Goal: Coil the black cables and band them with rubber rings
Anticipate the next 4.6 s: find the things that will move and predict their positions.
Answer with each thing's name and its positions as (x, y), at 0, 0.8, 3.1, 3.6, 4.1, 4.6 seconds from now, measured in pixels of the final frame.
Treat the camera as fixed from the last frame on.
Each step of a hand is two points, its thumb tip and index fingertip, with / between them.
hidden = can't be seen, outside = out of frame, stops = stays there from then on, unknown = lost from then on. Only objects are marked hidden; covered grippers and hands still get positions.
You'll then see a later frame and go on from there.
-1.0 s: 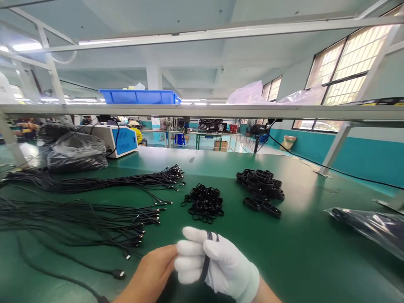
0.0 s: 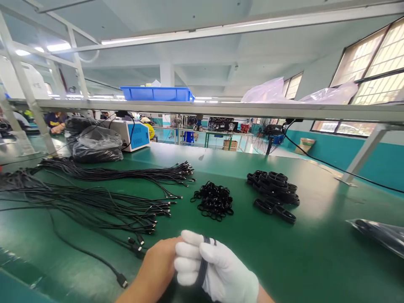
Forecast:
black cable: (203, 263) (197, 280) (222, 290) (205, 288) (200, 277) (201, 268)
left hand: (183, 252)/(189, 258) (189, 270)/(186, 260) (210, 280)/(222, 273) (196, 277)/(208, 279) (195, 260)/(206, 272) (196, 256)/(198, 253)

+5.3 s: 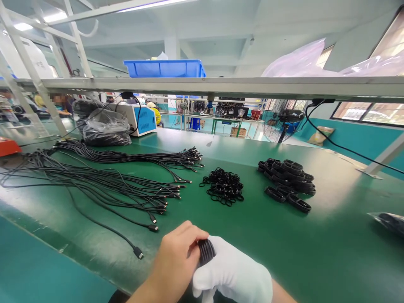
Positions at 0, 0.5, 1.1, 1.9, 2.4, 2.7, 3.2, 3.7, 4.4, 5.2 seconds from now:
black cable: (206, 253) (203, 256) (208, 247) (207, 253) (209, 251) (214, 232) (217, 226) (214, 235) (206, 242) (222, 241)
black rubber ring: hidden hidden hidden hidden (189, 202) (193, 207) (204, 231) (200, 244) (212, 261) (213, 259)
left hand: (193, 244)/(209, 243) (190, 244)/(205, 246) (198, 247)/(214, 233) (195, 210)/(208, 212) (186, 197)/(189, 196) (191, 212)/(191, 213) (206, 232)/(202, 237) (194, 249)/(193, 250) (205, 261)/(210, 240) (199, 251)/(206, 265)
right hand: (193, 290)/(191, 277) (193, 290)/(195, 276) (196, 275)/(199, 273) (203, 288)/(191, 266) (202, 293)/(195, 265) (205, 248)/(201, 231) (209, 236)/(213, 227) (209, 244)/(210, 235) (199, 264)/(206, 209) (222, 274)/(212, 232)

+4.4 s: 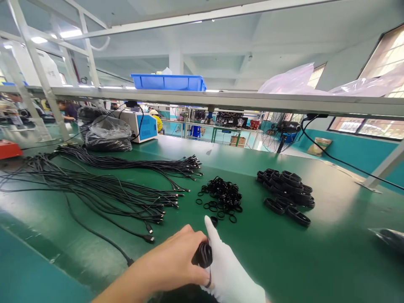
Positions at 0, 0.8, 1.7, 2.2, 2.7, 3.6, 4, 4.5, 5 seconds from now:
black cable: (203, 255) (220, 254) (218, 258) (206, 245) (205, 241) (202, 246) (201, 248) (201, 242) (203, 241)
left hand: (202, 276)/(208, 253) (197, 264)/(203, 280) (206, 238)/(219, 228) (212, 229)/(206, 231) (208, 240)/(200, 245) (197, 237)/(200, 235) (192, 240)/(203, 232) (189, 231)/(203, 228) (190, 228)/(192, 233)
right hand: (196, 279)/(205, 219) (219, 290)/(210, 244) (225, 265)/(193, 246) (199, 254)/(194, 235) (196, 256)/(194, 238) (197, 259)/(194, 240) (197, 266)/(190, 240) (195, 261)/(189, 235) (204, 256)/(194, 233)

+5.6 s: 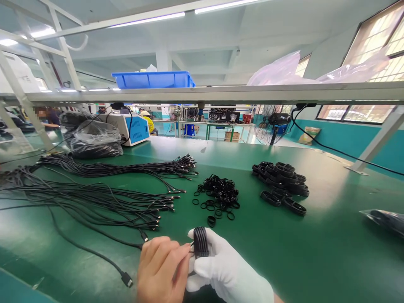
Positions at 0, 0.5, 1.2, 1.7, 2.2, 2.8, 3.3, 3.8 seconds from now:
black cable: (200, 244) (198, 258) (192, 249) (190, 257) (197, 247) (199, 248) (187, 251) (194, 241)
left hand: (181, 251)/(189, 252) (179, 238)/(183, 233) (192, 235)/(196, 227) (193, 241)/(203, 233) (195, 253)/(196, 261) (187, 239)/(193, 238) (189, 238)/(192, 227) (176, 218)/(183, 226)
right hand: (194, 269)/(191, 239) (205, 266)/(188, 243) (198, 250)/(187, 245) (199, 264)/(187, 265) (198, 261)/(191, 247) (205, 254)/(193, 244) (195, 249)/(186, 244) (197, 258)/(191, 235)

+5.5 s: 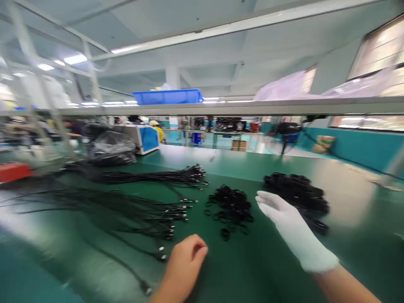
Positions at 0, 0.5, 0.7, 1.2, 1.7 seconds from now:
black cable: hidden (136, 230) (134, 222) (186, 236) (220, 286)
left hand: (203, 245)/(207, 254) (145, 224)/(144, 219) (142, 219)/(142, 213) (164, 220)/(178, 218) (213, 271)/(219, 284)

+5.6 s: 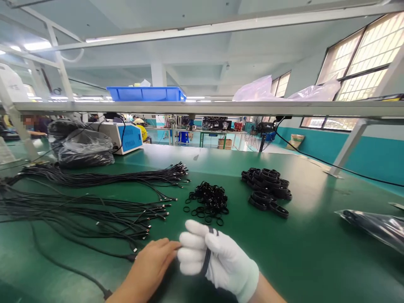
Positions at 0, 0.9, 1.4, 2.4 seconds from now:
black cable: (208, 252) (198, 275) (202, 248) (192, 289)

